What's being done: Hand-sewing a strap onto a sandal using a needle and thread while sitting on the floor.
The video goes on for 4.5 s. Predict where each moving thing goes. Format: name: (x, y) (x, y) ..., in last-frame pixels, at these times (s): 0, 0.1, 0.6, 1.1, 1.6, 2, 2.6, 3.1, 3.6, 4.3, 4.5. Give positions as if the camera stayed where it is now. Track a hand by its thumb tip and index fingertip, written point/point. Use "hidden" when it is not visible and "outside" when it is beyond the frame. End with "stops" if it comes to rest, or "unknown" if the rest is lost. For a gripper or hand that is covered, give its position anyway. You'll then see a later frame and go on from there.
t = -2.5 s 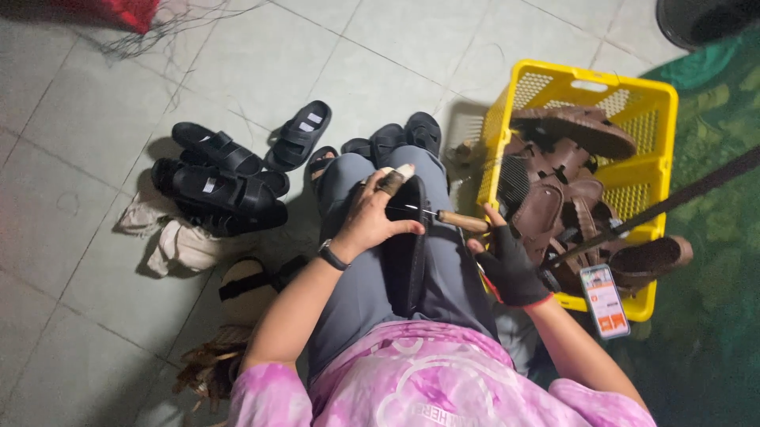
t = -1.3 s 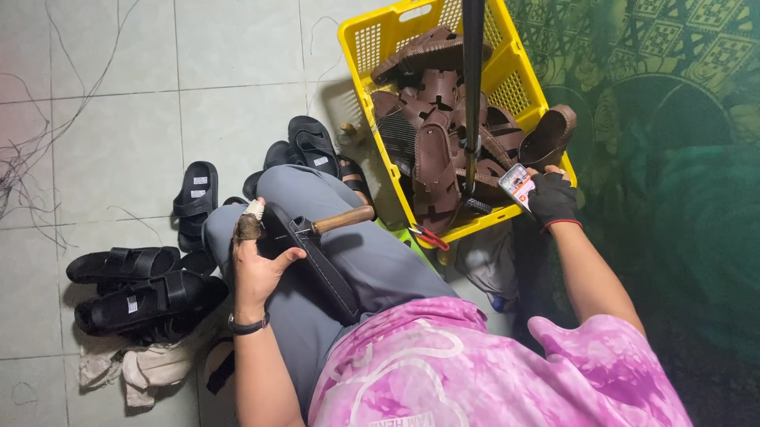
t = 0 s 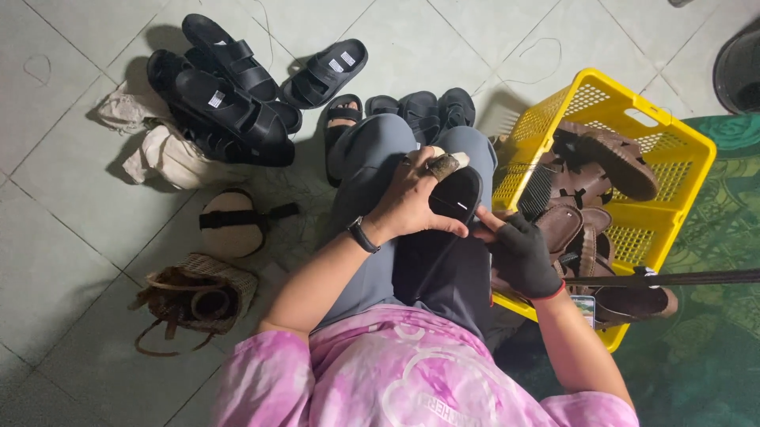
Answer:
wooden-handled stitching awl: (489, 221) (489, 220) (481, 221) (475, 208) (477, 215) (493, 235) (490, 228) (488, 222) (476, 213) (487, 213) (485, 210)
dark sewing thread: hidden hidden hidden (449, 201) (441, 207) (462, 227) (476, 204) (443, 189) (447, 205) hidden hidden
left hand: (468, 238)/(461, 164) (468, 237)/(460, 163) (457, 230)/(454, 162) (442, 227)/(438, 225) (440, 210)/(439, 183) (453, 217)/(445, 217) (454, 239)/(440, 209) (408, 125)/(438, 135) (443, 221)/(416, 195) (445, 221)/(440, 156) (452, 232)/(452, 156)
right hand: (482, 235)/(478, 207) (484, 238)/(477, 208) (479, 235)/(469, 199) (473, 223)/(465, 200) (482, 228)/(473, 207) (505, 257)/(495, 237) (498, 229)/(492, 201) (467, 224)/(467, 214) (455, 214)/(454, 207) (489, 229)/(475, 194) (486, 225)/(470, 195)

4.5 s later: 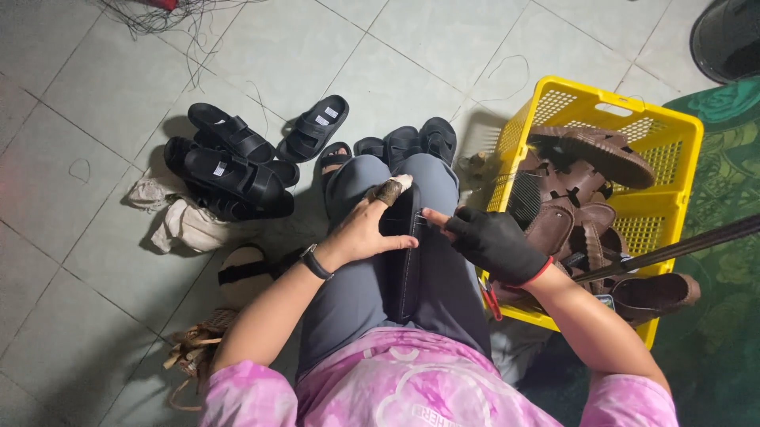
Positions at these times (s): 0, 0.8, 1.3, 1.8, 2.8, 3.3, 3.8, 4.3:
wooden-handled stitching awl: (443, 223) (440, 221) (432, 227) (429, 254) (442, 261) (439, 262) (481, 245) (426, 265)
left hand: (419, 247)/(408, 180) (418, 239)/(410, 184) (423, 243)/(416, 190) (410, 267)/(406, 214) (395, 248)/(392, 243) (392, 265)/(388, 268) (389, 269)/(383, 274) (384, 261)/(380, 263)
right hand: (448, 236)/(426, 211) (455, 243)/(439, 223) (448, 239)/(418, 211) (428, 259)/(419, 220) (455, 279)/(434, 250) (437, 278)/(432, 266) (473, 243)/(477, 238) (422, 270)/(416, 256)

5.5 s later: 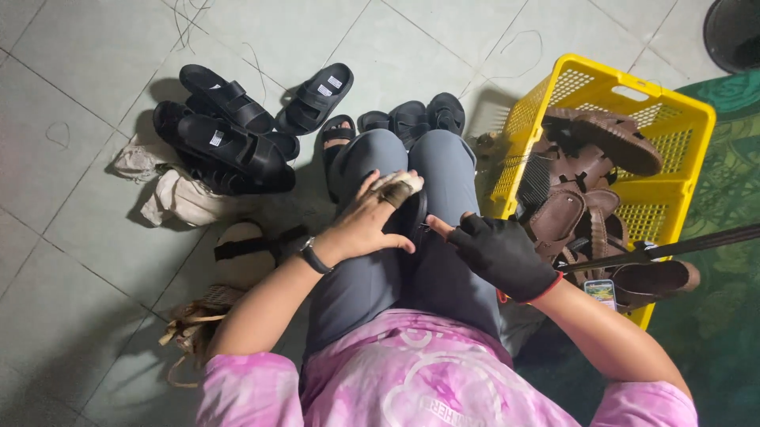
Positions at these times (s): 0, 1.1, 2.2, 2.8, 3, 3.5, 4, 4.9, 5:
wooden-handled stitching awl: (442, 230) (453, 242) (458, 231) (451, 233) (456, 234) (498, 231) (471, 237) (452, 242) (448, 249)
dark sewing thread: hidden hidden (421, 242) (427, 226) (429, 226) (446, 231) (444, 236) (432, 235) (432, 243)
left hand: (417, 253)/(416, 182) (433, 256)/(440, 190) (420, 269)/(404, 266) (419, 233)/(418, 224) (430, 237)/(418, 218) (417, 236)/(422, 227) (434, 242)/(423, 241) (424, 248)/(403, 212) (423, 248)/(403, 209)
right hand: (454, 244)/(434, 220) (491, 256)/(443, 230) (468, 245)/(452, 221) (459, 245)/(449, 223) (460, 243)/(451, 229) (513, 264)/(478, 226) (472, 247)/(469, 242) (454, 259)/(450, 248) (452, 263)/(447, 252)

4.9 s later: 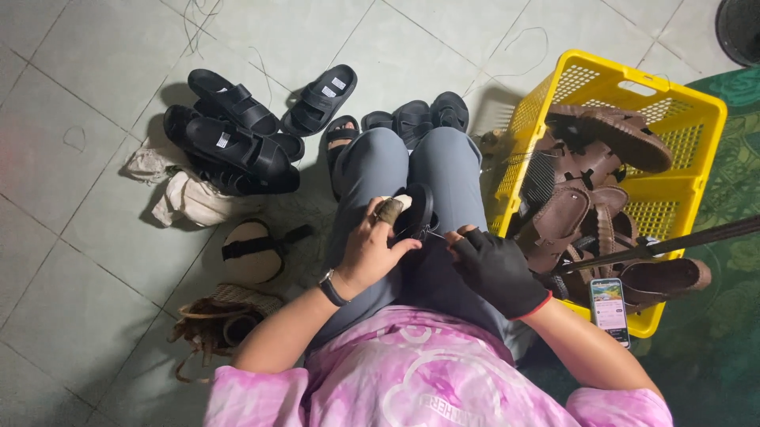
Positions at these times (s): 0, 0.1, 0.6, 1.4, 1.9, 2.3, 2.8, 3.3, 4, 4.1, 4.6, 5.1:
wooden-handled stitching awl: (451, 240) (448, 246) (451, 232) (447, 211) (447, 207) (443, 215) (467, 228) (445, 238) (442, 229) (444, 228) (451, 238) (458, 248)
dark sewing thread: (432, 232) (432, 240) (444, 210) (394, 227) (404, 227) (417, 228) (341, 208) (454, 217) (438, 223) (436, 224) (424, 229) (425, 232)
left hand: (424, 245)/(403, 209) (423, 245)/(403, 207) (414, 247)/(391, 245) (355, 190)/(388, 206) (372, 202)/(397, 217) (407, 237)/(390, 226) (297, 183)/(297, 173) (419, 255)/(428, 186) (430, 251)/(433, 183) (430, 250)/(427, 187) (409, 233)/(414, 227) (421, 230)/(417, 221)
right hand: (454, 256)/(450, 245) (452, 260)/(447, 250) (441, 258)/(441, 213) (426, 232)/(426, 229) (425, 230)/(426, 226) (423, 230)/(421, 225) (453, 243)/(447, 218) (456, 260)/(447, 242) (459, 242)/(434, 215) (454, 240)/(440, 212) (443, 245)/(448, 226) (469, 261)/(465, 255)

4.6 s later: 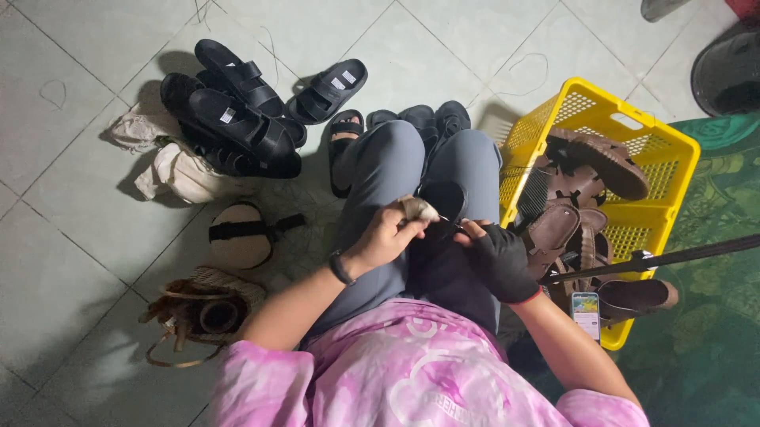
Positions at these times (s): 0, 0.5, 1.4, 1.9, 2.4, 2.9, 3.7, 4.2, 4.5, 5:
black sandal with stitched sole: (439, 213) (439, 213) (437, 218) (447, 213) (447, 214) (452, 213) (454, 214) (463, 218) stops
wooden-handled stitching awl: (465, 232) (478, 240) (468, 247) (467, 219) (496, 230) (470, 240) (466, 229) (452, 265) (453, 272) (449, 276)
dark sewing thread: (444, 219) (446, 223) (452, 231) (455, 216) (466, 224) (461, 228) (451, 226) (395, 208) (447, 231) (409, 208)
left hand: (427, 223)/(433, 217) (440, 221)/(437, 211) (430, 251)/(414, 232) (455, 238)/(437, 211) (452, 237)/(432, 214) (452, 237)/(432, 214) (453, 236)/(433, 215) (304, 152)/(289, 159) (416, 218)/(410, 194) (375, 190)/(366, 201)
right hand: (457, 238)/(462, 221) (488, 254)/(485, 248) (458, 256)/(460, 255) (463, 223)/(461, 213) (468, 251)/(480, 225) (460, 252)/(455, 244) (457, 230)/(456, 211) (445, 270)/(446, 264) (442, 271)/(443, 265) (439, 281)/(442, 263)

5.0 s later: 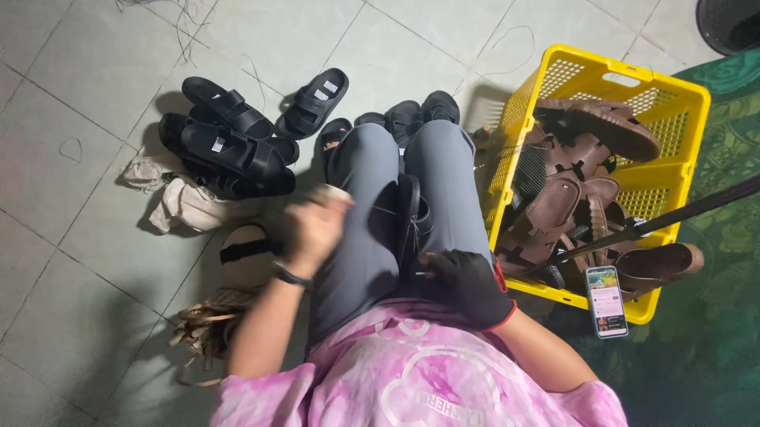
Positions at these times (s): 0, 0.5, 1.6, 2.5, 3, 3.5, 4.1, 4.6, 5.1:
wooden-handled stitching awl: (433, 273) (435, 262) (448, 249) hidden hidden hidden hidden hidden hidden
red thread snips: (499, 276) (499, 276) hidden hidden (506, 266) (501, 249) (440, 234) (436, 232) (407, 218)
dark sewing thread: (382, 211) (408, 222) (414, 222) (426, 218) (412, 249) (439, 270) (414, 247) (405, 260) (398, 236)
left hand: (348, 198)/(341, 211) (399, 229)/(384, 221) (390, 229)/(369, 218) (427, 231)/(420, 230) (416, 245)/(404, 244) (437, 257)/(430, 257) (421, 263)/(413, 263) (397, 254)/(392, 252) (381, 240)/(372, 245)
right hand: (424, 280)/(426, 261) (427, 271)/(426, 256) (438, 241)/(433, 233) (496, 274)/(502, 270) (501, 269)/(513, 268) (495, 259)/(500, 232) (434, 239)/(427, 218) (439, 241)/(430, 217) (420, 227)/(424, 219)

